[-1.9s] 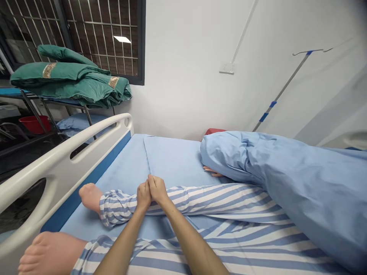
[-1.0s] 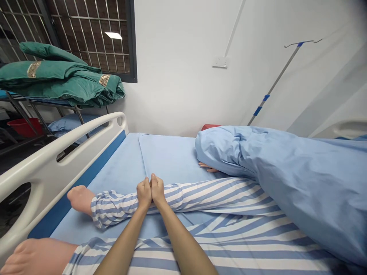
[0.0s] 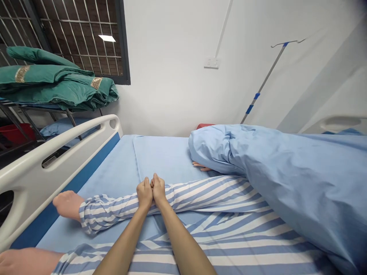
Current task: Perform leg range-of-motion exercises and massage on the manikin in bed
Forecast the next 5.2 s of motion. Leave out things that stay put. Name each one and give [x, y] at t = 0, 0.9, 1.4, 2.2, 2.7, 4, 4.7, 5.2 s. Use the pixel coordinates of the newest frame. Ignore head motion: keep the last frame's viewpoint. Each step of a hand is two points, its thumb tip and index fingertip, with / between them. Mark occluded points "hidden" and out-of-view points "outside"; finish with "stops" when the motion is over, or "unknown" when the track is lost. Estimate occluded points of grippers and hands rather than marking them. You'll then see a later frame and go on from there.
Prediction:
left hand: [147, 176]/[150, 187] [159, 171]/[159, 182] [159, 175]/[161, 186] [172, 165]/[171, 175] [171, 173]/[173, 179] [182, 170]/[185, 178] [191, 164]/[195, 174] [193, 168]/[197, 176]
right hand: [155, 174]/[154, 184] [162, 172]/[159, 182] [164, 171]/[163, 181] [177, 169]/[173, 178] [173, 168]/[172, 178] [182, 168]/[182, 177] [198, 165]/[197, 174] [195, 166]/[194, 175]

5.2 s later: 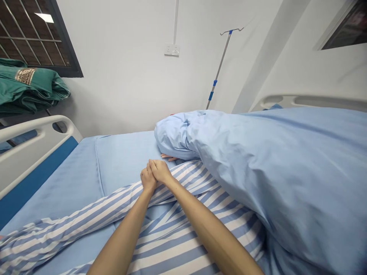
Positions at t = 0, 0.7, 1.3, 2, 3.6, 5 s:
left hand: [151, 164]/[157, 171] [157, 159]/[161, 169] [160, 161]/[166, 169] [169, 156]/[174, 164] [180, 149]/[183, 158] unknown
right hand: [150, 161]/[152, 171] [165, 156]/[164, 166] [164, 159]/[163, 169] [174, 152]/[171, 161] [186, 151]/[183, 160] [181, 155]/[181, 161]

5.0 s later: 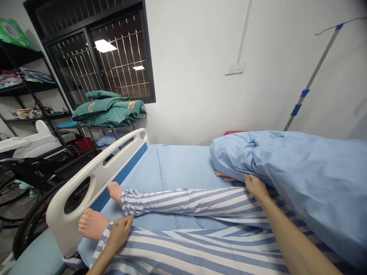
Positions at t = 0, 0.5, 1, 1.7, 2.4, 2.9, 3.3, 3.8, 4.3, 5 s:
right hand: [245, 176]/[244, 182] [145, 201]/[147, 214] [127, 213]/[122, 220] [123, 216]/[118, 226] [131, 215]/[125, 226] [128, 213]/[124, 224] [136, 215]/[131, 225] [139, 213]/[136, 224] [140, 217]/[135, 230] [148, 212]/[143, 226]

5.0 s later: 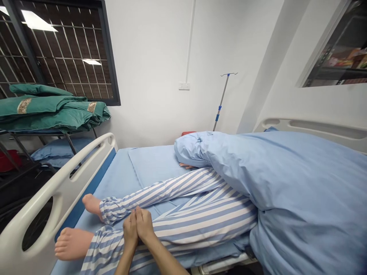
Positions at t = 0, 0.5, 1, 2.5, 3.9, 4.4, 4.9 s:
left hand: [135, 209]/[139, 217] [138, 207]/[138, 219] [140, 208]/[143, 218] [149, 207]/[155, 216] [155, 206]/[158, 219] [152, 196]/[154, 211] [161, 203]/[162, 216]
right hand: [137, 206]/[134, 220] [142, 206]/[137, 221] [144, 205]/[142, 218] [151, 202]/[151, 215] [158, 204]/[159, 215] [163, 202]/[158, 215] [162, 197]/[164, 210]

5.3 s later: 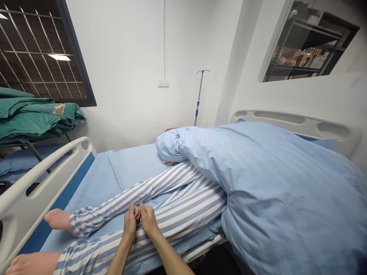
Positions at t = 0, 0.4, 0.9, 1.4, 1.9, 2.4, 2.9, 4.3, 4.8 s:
left hand: [133, 202]/[134, 217] [134, 201]/[135, 216] [142, 203]/[144, 217] [137, 198]/[140, 213] [139, 200]/[142, 215] [147, 202]/[148, 217] [142, 193]/[147, 209] [155, 195]/[158, 210] [162, 199]/[163, 213]
right hand: [141, 203]/[140, 217] [143, 201]/[143, 216] [143, 198]/[146, 211] [149, 200]/[149, 214] [150, 199]/[151, 213] [151, 197]/[153, 211] [156, 197]/[157, 211] [165, 194]/[167, 207] [167, 195]/[169, 209]

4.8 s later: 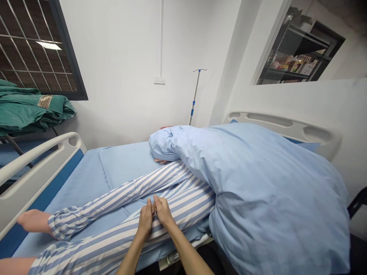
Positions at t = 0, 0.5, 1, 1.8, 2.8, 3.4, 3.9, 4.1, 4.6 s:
left hand: [150, 200]/[150, 215] [147, 192]/[150, 207] [155, 199]/[157, 213] [158, 197]/[160, 206] [166, 190]/[167, 199] [171, 193]/[171, 202] [173, 188]/[174, 196] [175, 190]/[176, 198] [179, 184]/[181, 193]
right hand: [154, 196]/[156, 210] [157, 197]/[157, 212] [158, 193]/[162, 207] [164, 195]/[165, 204] [172, 192]/[174, 200] [175, 189]/[178, 197] [179, 187]/[181, 195] [179, 185]/[182, 192] [184, 186]/[185, 193]

